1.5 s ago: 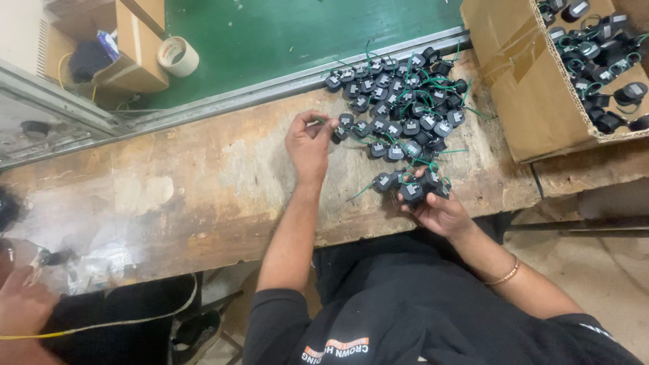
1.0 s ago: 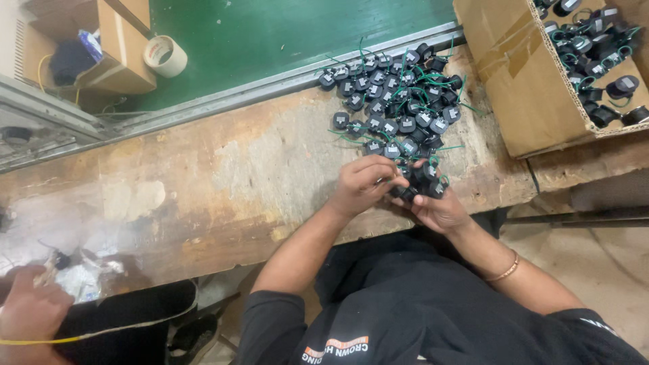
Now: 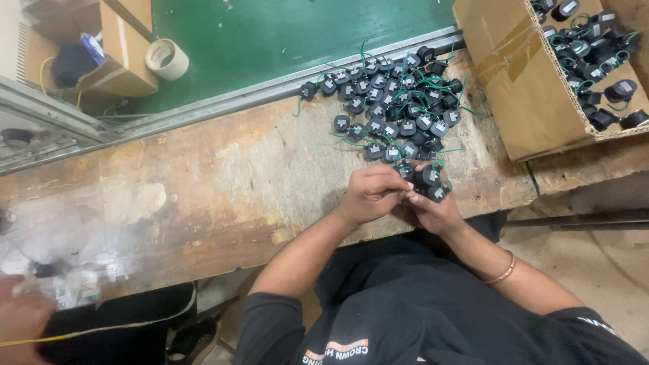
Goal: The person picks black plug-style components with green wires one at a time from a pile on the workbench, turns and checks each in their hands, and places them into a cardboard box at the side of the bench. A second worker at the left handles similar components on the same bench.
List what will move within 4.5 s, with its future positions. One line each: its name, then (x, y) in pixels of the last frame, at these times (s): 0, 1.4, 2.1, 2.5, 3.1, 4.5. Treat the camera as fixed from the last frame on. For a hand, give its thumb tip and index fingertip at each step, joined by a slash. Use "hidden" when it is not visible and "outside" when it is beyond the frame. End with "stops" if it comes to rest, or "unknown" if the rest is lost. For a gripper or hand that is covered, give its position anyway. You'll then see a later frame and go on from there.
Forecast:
left hand: (406, 192)/(407, 187) (411, 190)/(408, 186) (414, 190)/(407, 180) (412, 184)/(407, 177) (409, 178)/(406, 171) (402, 170)/(400, 159)
right hand: (412, 199)/(421, 168) (424, 195)/(425, 173) stops

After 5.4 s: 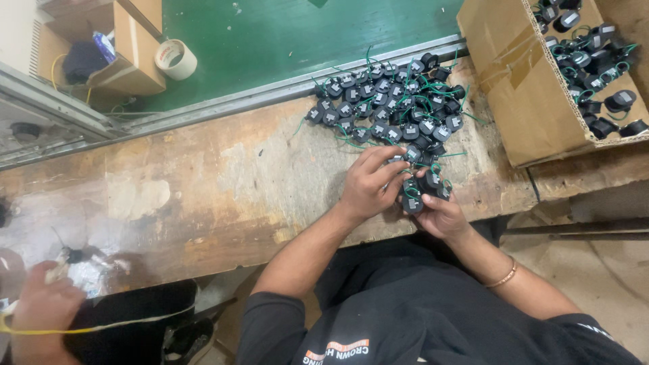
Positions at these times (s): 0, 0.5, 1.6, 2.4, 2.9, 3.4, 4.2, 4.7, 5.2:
bunch of black components with green wires: (425, 191) (425, 191) (549, 163) hidden hidden hidden hidden hidden hidden
black component with green wire: (412, 204) (412, 204) (516, 179) hidden hidden hidden hidden hidden hidden
black component with green wire: hidden (327, 58) (327, 58) (327, 58) (327, 58) hidden hidden (381, 2) (388, 203)
left hand: (406, 176)/(405, 164) (406, 176)/(405, 164) (406, 173)/(404, 163) (407, 174)/(407, 164) (402, 171)/(401, 161) (406, 176)/(401, 167) (400, 173)/(397, 166) (379, 149)/(376, 142) (376, 146)/(385, 144)
right hand: (425, 197)/(421, 173) (425, 197)/(420, 174) (532, 189)/(536, 154) (587, 17)/outside (390, 34)/(390, 9) (406, 13)/outside (403, 16)/(405, 3) outside (389, 210)/(373, 206)

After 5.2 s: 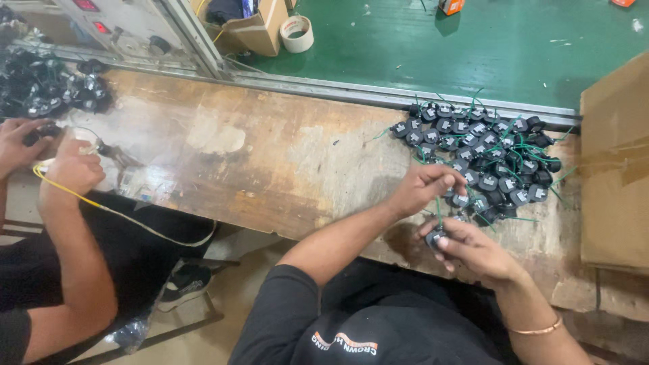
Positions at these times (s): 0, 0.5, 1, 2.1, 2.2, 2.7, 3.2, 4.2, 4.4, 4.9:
black component with green wire: (437, 239) (458, 234) (460, 221) (462, 257) (460, 257) (461, 252) (483, 249) (471, 252) (485, 249) (464, 254)
black component with green wire: hidden hidden (308, 107) (336, 102) (355, 114) (400, 149) stops
black component with green wire: hidden hidden hidden hidden hidden hidden (329, 111) (366, 122) (414, 139) hidden
left hand: (452, 181)/(461, 183) (463, 203)/(475, 211) (467, 234)/(479, 216) (351, 110)/(337, 87) (362, 114)/(361, 102) (467, 244)/(494, 246) (469, 253)/(478, 245) (370, 120)/(368, 93) (402, 134)/(397, 112) (470, 250)/(484, 248)
right hand: (439, 245)/(422, 235) (445, 243)/(448, 221) (441, 236)/(453, 216) (442, 251)/(449, 240) (440, 251)/(447, 242) (443, 254)/(453, 235) (464, 244)/(468, 233) (456, 248)/(456, 238) (463, 245)/(474, 231) (449, 255)/(455, 244)

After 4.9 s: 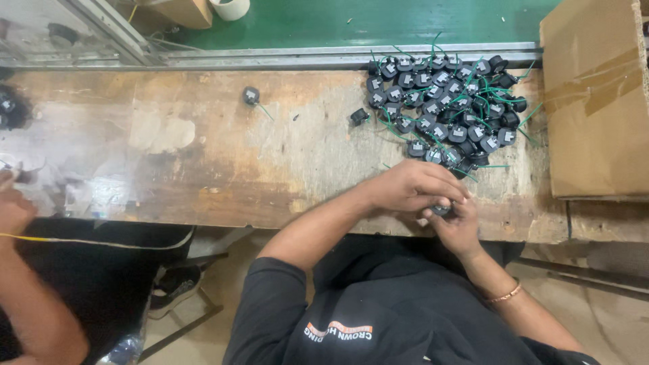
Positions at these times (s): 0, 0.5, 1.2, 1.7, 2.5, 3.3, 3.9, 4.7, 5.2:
black component with green wire: (440, 208) (436, 214) (441, 210) (442, 210) (436, 216) (448, 218) (447, 214) (458, 218) (478, 202)
black component with green wire: (250, 95) (250, 95) (254, 95) (341, 100) (341, 100) hidden hidden hidden hidden
left hand: (445, 204)/(458, 200) (421, 172)/(419, 155) (288, 112)/(292, 110) (302, 122)/(303, 121) (253, 275)/(239, 279) (359, 102)/(370, 79) (447, 195)/(452, 188) (435, 189)/(437, 179) (291, 96)/(277, 87)
right hand: (426, 210)/(430, 199) (418, 218)/(426, 202) (420, 217)/(428, 201) (421, 217)/(429, 201) (416, 223)/(424, 207) (418, 217)/(435, 212) (420, 210)/(431, 190) (427, 212)/(440, 191) (481, 201)/(459, 180)

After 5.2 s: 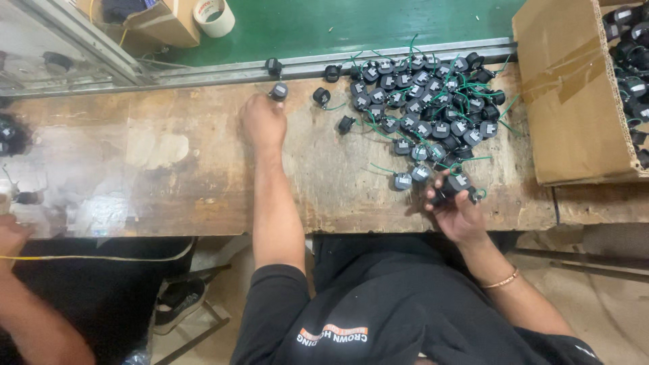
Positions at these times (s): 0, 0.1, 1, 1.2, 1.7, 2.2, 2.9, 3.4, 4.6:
black component with green wire: (465, 195) (465, 197) (464, 198) (466, 197) (461, 200) (457, 210) (466, 195) (469, 191) (462, 206)
black component with green wire: (321, 96) (321, 96) (347, 109) (332, 115) (425, 200) (419, 204) (444, 197) (450, 193) (452, 193)
black component with green wire: (274, 67) (274, 67) (274, 67) (274, 67) (274, 67) (274, 67) (283, 67) (327, 86) (323, 76)
left hand: (279, 106)/(265, 98) (287, 109)/(280, 99) (339, 118)/(339, 104) (338, 107)/(334, 103) (427, 179)/(430, 172) (426, 203)/(424, 185) (293, 72)/(284, 48) (342, 104)/(347, 86) (433, 194)/(423, 187)
right hand: (468, 194)/(446, 175) (459, 199)/(444, 177) (455, 201)/(442, 180) (457, 200)/(443, 178) (437, 203)/(441, 175) (432, 207)/(441, 186) (457, 203)/(453, 181) (460, 204)/(455, 180) (432, 211)/(453, 184)

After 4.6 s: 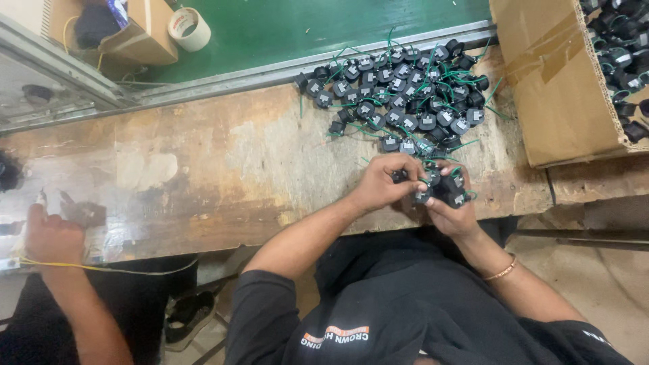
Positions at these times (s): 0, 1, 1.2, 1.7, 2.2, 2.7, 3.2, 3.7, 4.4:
black component with green wire: (337, 128) (339, 123) (351, 133) (418, 195) (417, 203) (417, 198) (411, 209) (416, 202) (423, 201)
black component with green wire: hidden hidden hidden (364, 111) (363, 119) (363, 128) (343, 132) stops
left hand: (425, 188)/(414, 181) (331, 127)/(335, 118) (348, 128)/(344, 119) (417, 190)/(424, 183) (377, 128)/(367, 133) (362, 116)/(356, 108) (419, 189)/(426, 181) (420, 199)/(412, 183) (340, 131)/(341, 126)
right hand: (427, 204)/(445, 175) (648, 92)/outside (544, 163)/(556, 162) (406, 204)/(408, 196) (403, 212)/(406, 194) (406, 205)/(406, 185) (393, 216)/(399, 194) (410, 204)/(410, 190) (409, 203)/(402, 195)

